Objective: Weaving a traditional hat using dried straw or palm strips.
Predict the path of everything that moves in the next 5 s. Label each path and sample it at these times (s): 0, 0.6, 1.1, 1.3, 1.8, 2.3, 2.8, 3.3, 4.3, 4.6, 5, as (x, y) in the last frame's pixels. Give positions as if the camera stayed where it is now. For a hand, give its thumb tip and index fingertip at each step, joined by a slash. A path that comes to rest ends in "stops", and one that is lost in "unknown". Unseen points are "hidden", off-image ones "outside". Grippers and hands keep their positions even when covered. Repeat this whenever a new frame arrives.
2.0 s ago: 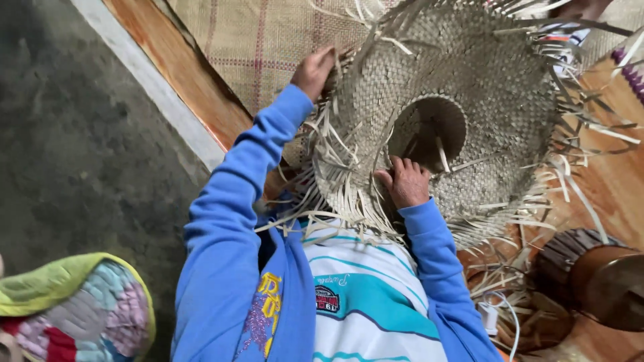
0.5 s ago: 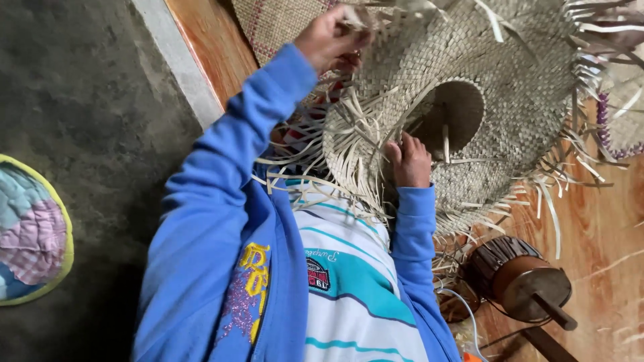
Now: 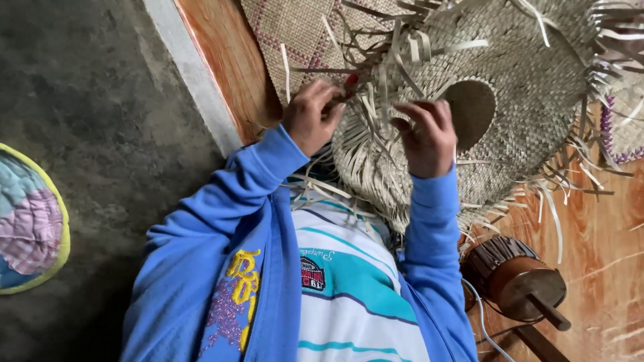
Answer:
left hand: (343, 104)/(342, 95) (348, 101)/(358, 102) (359, 104)/(360, 93) (354, 98)/(358, 93) (364, 96)/(362, 91) (368, 105)/(364, 105) (353, 105)/(355, 83) (358, 88)/(346, 101) (346, 101)/(351, 100) (345, 93)/(348, 94) (346, 101)/(347, 100)
right hand: (395, 117)/(400, 107) (382, 99)/(386, 92) (363, 99)/(368, 87) (378, 102)/(372, 90) (372, 83)/(372, 85) (390, 94)/(388, 107) (360, 99)/(362, 91) (353, 116)/(352, 115) (363, 95)/(367, 98) (404, 84)/(407, 86) (362, 98)/(361, 101)

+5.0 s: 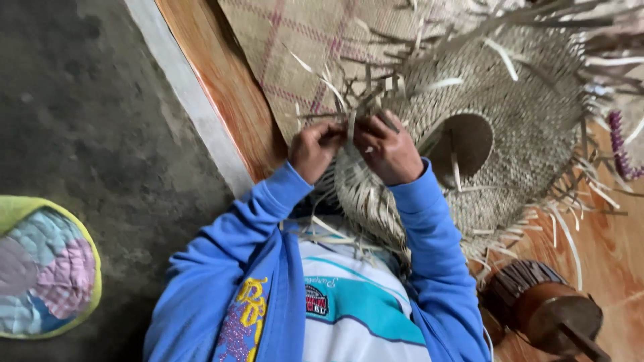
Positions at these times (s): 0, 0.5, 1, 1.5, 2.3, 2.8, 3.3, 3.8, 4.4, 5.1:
woven straw hat: (459, 141) (464, 141) (463, 145) (459, 134) (464, 137) (470, 157) (464, 161) (464, 150) (465, 147) (462, 145)
left hand: (341, 137)/(343, 136) (343, 134)/(351, 133) (348, 136)/(347, 140) (351, 126)/(351, 127) (354, 127)/(351, 130) (346, 135)/(343, 131) (314, 119)/(327, 129) (350, 126)/(347, 132) (351, 140)/(352, 136) (342, 137)/(351, 135)
right hand: (353, 134)/(352, 136) (357, 139)/(352, 142) (360, 126)/(357, 124) (363, 132)/(356, 136) (368, 137)/(368, 137) (369, 145)/(371, 128) (363, 139)/(368, 136) (362, 146)/(362, 138) (354, 148)/(360, 148) (361, 140)/(368, 138)

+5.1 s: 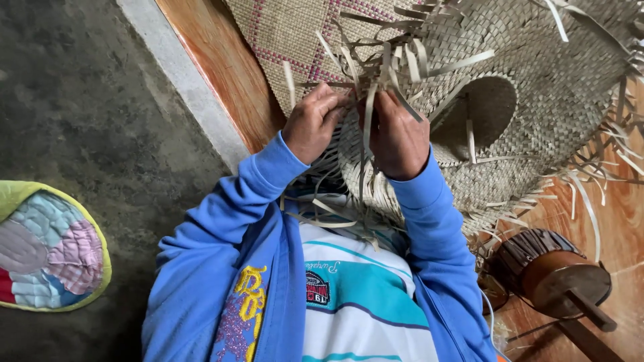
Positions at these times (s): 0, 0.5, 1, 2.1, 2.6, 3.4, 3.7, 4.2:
left hand: (343, 109)/(351, 106) (352, 104)/(348, 103) (351, 104)/(355, 101) (356, 101)/(359, 99) (362, 96)/(361, 99) stops
right hand: (362, 112)/(370, 109) (448, 62)/(452, 76) (361, 109)/(351, 91) (364, 90)/(357, 88) (371, 106)/(370, 109) (380, 112)/(373, 109) (381, 105)/(373, 97) (369, 100)/(368, 97)

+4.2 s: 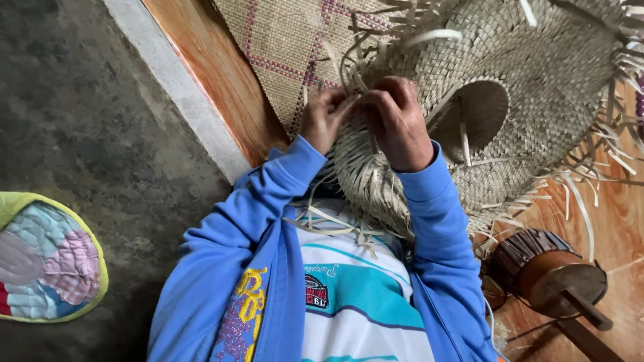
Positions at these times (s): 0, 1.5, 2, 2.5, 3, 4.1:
left hand: (360, 98)/(350, 103) (330, 97)/(333, 103) (352, 93)/(336, 97) (346, 103)/(344, 102) (339, 99)/(344, 97) (343, 101)/(350, 99)
right hand: (362, 102)/(360, 98) (359, 106)/(363, 109) (361, 118)/(361, 111) (335, 118)/(354, 116) (361, 104)/(368, 111) (355, 97)/(354, 94)

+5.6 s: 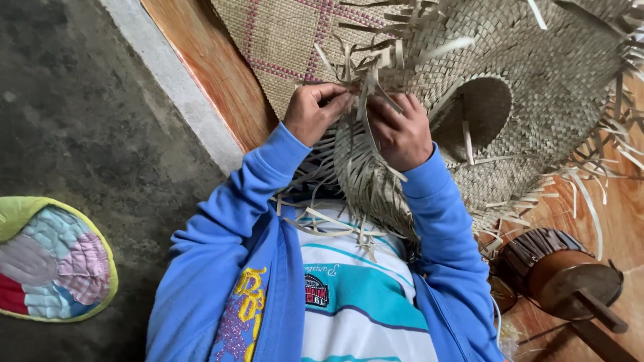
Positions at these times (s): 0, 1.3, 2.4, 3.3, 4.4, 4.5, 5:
woven straw hat: (473, 115) (470, 113) (506, 142) (499, 135) (474, 104) (468, 107) (435, 121)
left hand: (350, 97)/(354, 96) (354, 87)/(352, 94) (348, 111)/(343, 105) (328, 96)/(329, 86) (378, 96)/(369, 97) (372, 99)/(365, 101) (346, 147)/(341, 155)
right hand: (366, 112)/(366, 117) (380, 99)/(384, 85) (440, 169)/(443, 157) (485, 165)/(484, 160) (430, 119)/(436, 120) (427, 119)/(433, 117) (409, 139)/(409, 131)

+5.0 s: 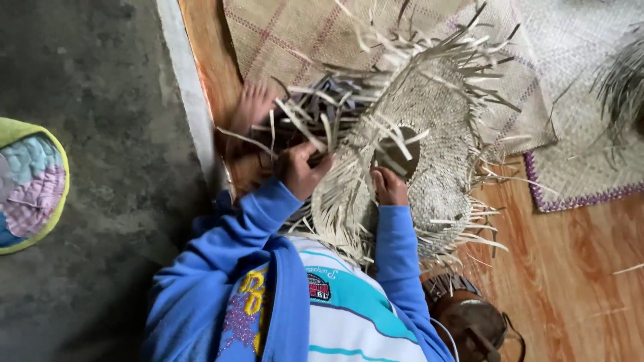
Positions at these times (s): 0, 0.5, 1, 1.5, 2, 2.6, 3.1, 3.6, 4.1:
woven straw hat: (399, 156) (405, 150) (417, 151) (420, 151) (426, 153) (442, 159) (448, 157) (447, 161) (447, 170)
left hand: (332, 152)/(325, 159) (319, 141)/(319, 147) (336, 146)/(332, 147) (339, 156)/(344, 148) (351, 147)/(351, 151) (331, 147)/(337, 146) (316, 104)/(320, 103) (360, 144)/(367, 143) (363, 149)/(372, 151)
right hand: (373, 172)/(374, 167) (384, 173)/(386, 165) (326, 178)/(326, 177) (342, 162)/(334, 158) (370, 268)/(397, 270) (375, 160)/(367, 157) (381, 157)/(379, 150) (369, 163)/(362, 169) (369, 169)/(365, 171)

